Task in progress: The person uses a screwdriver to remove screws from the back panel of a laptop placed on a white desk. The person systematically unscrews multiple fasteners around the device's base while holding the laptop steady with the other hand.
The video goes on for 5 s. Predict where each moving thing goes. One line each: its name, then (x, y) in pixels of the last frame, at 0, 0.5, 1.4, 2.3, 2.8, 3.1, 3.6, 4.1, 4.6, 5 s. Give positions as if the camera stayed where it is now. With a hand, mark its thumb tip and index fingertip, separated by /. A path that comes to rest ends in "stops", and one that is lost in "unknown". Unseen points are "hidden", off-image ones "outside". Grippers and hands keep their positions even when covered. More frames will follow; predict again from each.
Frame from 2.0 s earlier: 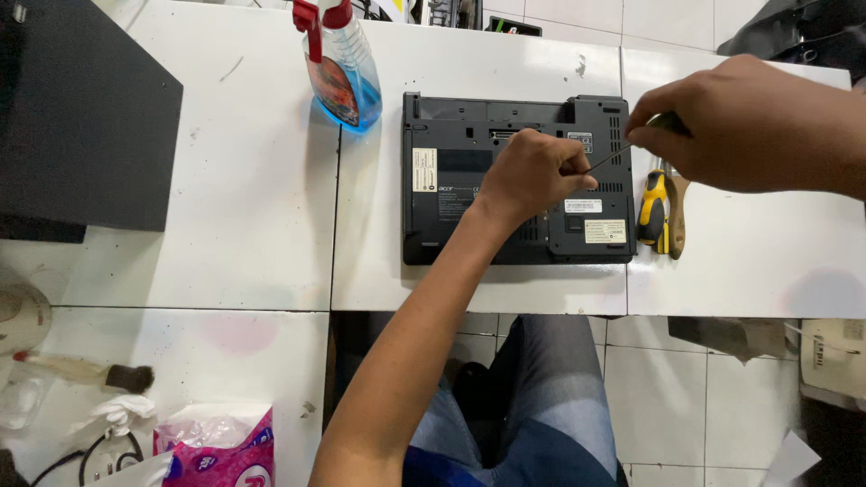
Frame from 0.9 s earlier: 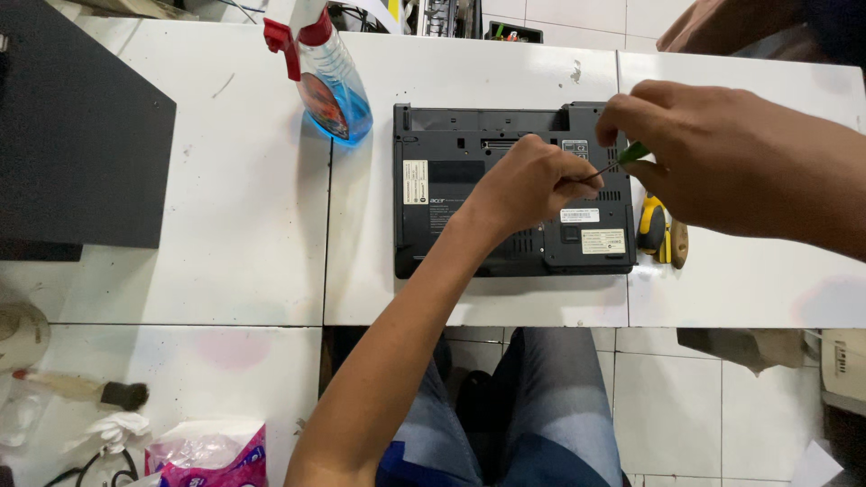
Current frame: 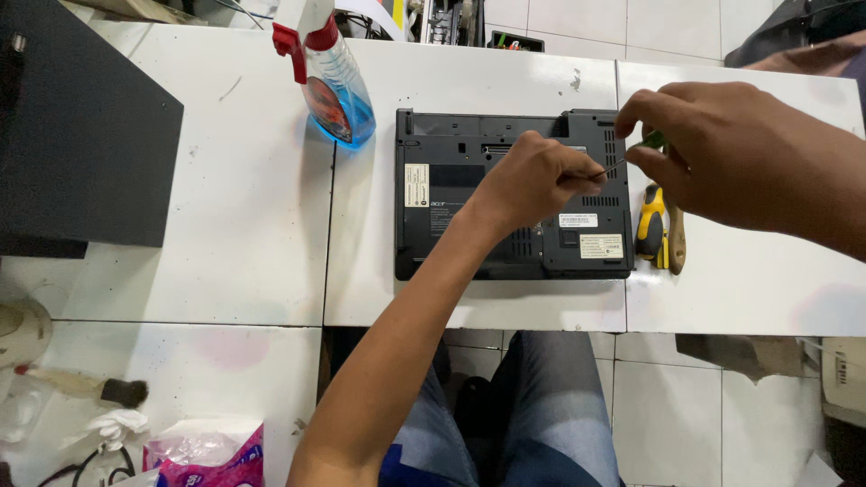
green-handled screwdriver: (626, 160) (616, 169) (652, 169) (678, 197) (666, 207) (648, 213) (640, 211) stops
left hand: (598, 187)/(605, 178) (595, 194)/(607, 185) (526, 191)/(548, 174) (570, 196)/(560, 188) (582, 188)/(553, 195) (560, 161)/(556, 156) (517, 168)/(523, 160) stops
right hand: (635, 160)/(625, 134) (628, 171)/(609, 165) (686, 167)/(664, 172) (713, 204)/(696, 203) (698, 218)/(679, 210) (674, 224)/(654, 210) (668, 219)/(643, 209) (667, 214)/(651, 212) (668, 215)/(649, 212) (667, 211)/(644, 207)

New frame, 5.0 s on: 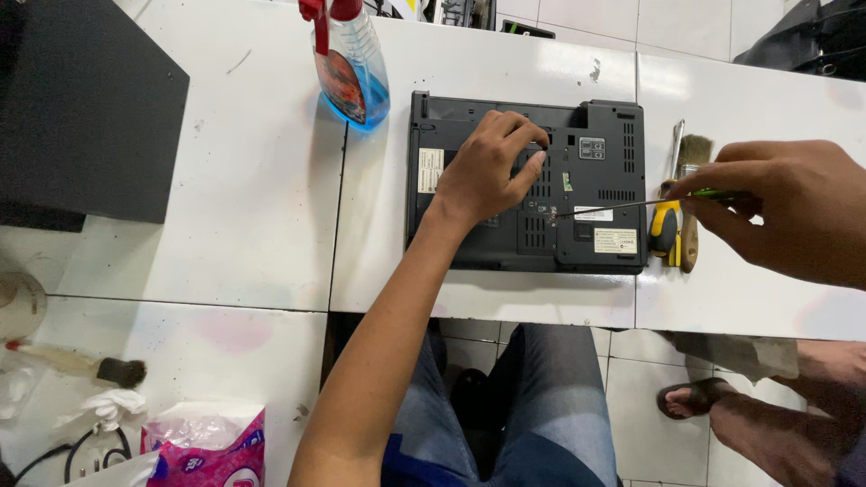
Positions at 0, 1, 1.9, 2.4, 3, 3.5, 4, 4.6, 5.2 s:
green-handled screwdriver: (659, 202) (663, 196) (597, 206) (652, 183) (641, 184) (648, 184) (636, 188) (628, 192) (634, 184)
left hand: (541, 156)/(545, 145) (544, 154)/(547, 142) (567, 212)/(601, 191) (621, 198)/(629, 196) (614, 217)/(597, 198) (614, 211)/(609, 196) (616, 222)/(601, 198) (617, 206)/(595, 208) (608, 203)/(625, 200)
right hand: (689, 203)/(665, 198) (686, 195)/(670, 194) (651, 224)/(615, 207) (652, 176)/(675, 145) (649, 174)/(660, 167) (659, 178)/(659, 177) (677, 194)/(655, 196) (677, 191)/(634, 184) (646, 203)/(627, 168)

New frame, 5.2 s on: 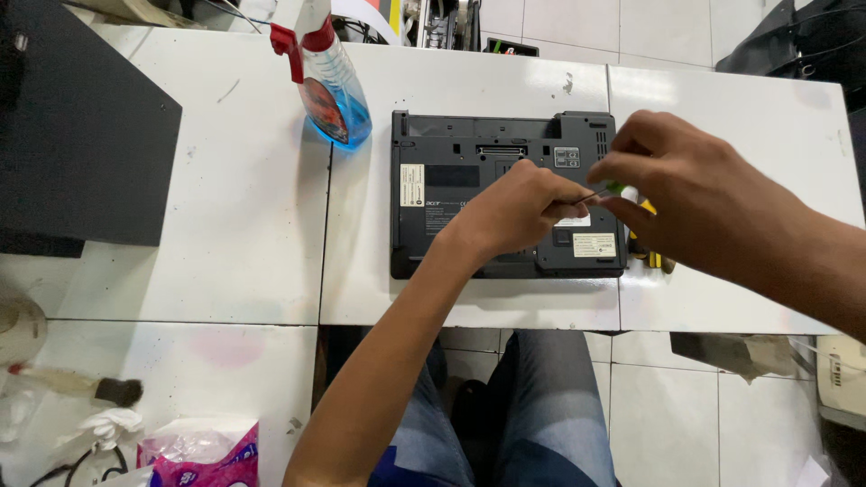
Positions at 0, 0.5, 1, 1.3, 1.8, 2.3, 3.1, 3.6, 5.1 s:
green-handled screwdriver: (599, 193) (597, 191) (597, 188) (612, 198) (621, 249) (617, 244) (623, 237) (572, 238) (596, 227)
left hand: (581, 212)/(597, 208) (578, 203)/(596, 200) (575, 207)/(585, 196) (590, 222)/(574, 210) (500, 197)/(514, 186) (497, 195)/(513, 182) (499, 194)/(513, 181) (520, 242)/(557, 225) (590, 251)/(567, 233)
right hand: (612, 211)/(592, 178) (604, 205)/(601, 178) (608, 193)/(600, 169) (629, 202)/(618, 200) (630, 246)/(629, 241) (630, 242)/(628, 239) (633, 231)/(633, 232) (590, 235)/(612, 230) (592, 232)/(599, 212)

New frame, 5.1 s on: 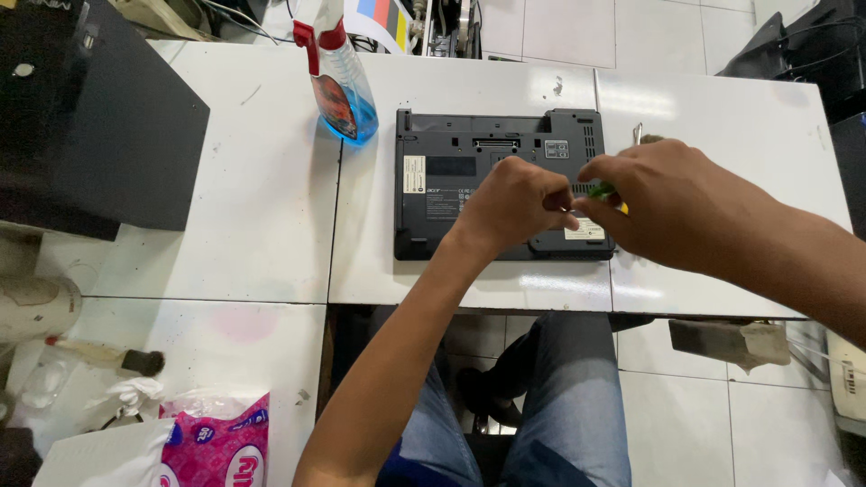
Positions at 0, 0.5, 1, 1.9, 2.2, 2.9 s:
green-handled screwdriver: (582, 202) (586, 208) (592, 211) (600, 215) stops
left hand: (579, 229)/(558, 212) (587, 233)/(568, 216) (568, 235)/(575, 197) (539, 217)/(532, 148) (538, 210)/(539, 151) (542, 207)/(540, 158)
right hand: (577, 205)/(585, 190) (596, 191)/(621, 219) (591, 215)/(574, 190) (611, 223)/(607, 215) (614, 224)/(608, 224) (616, 218)/(608, 212)

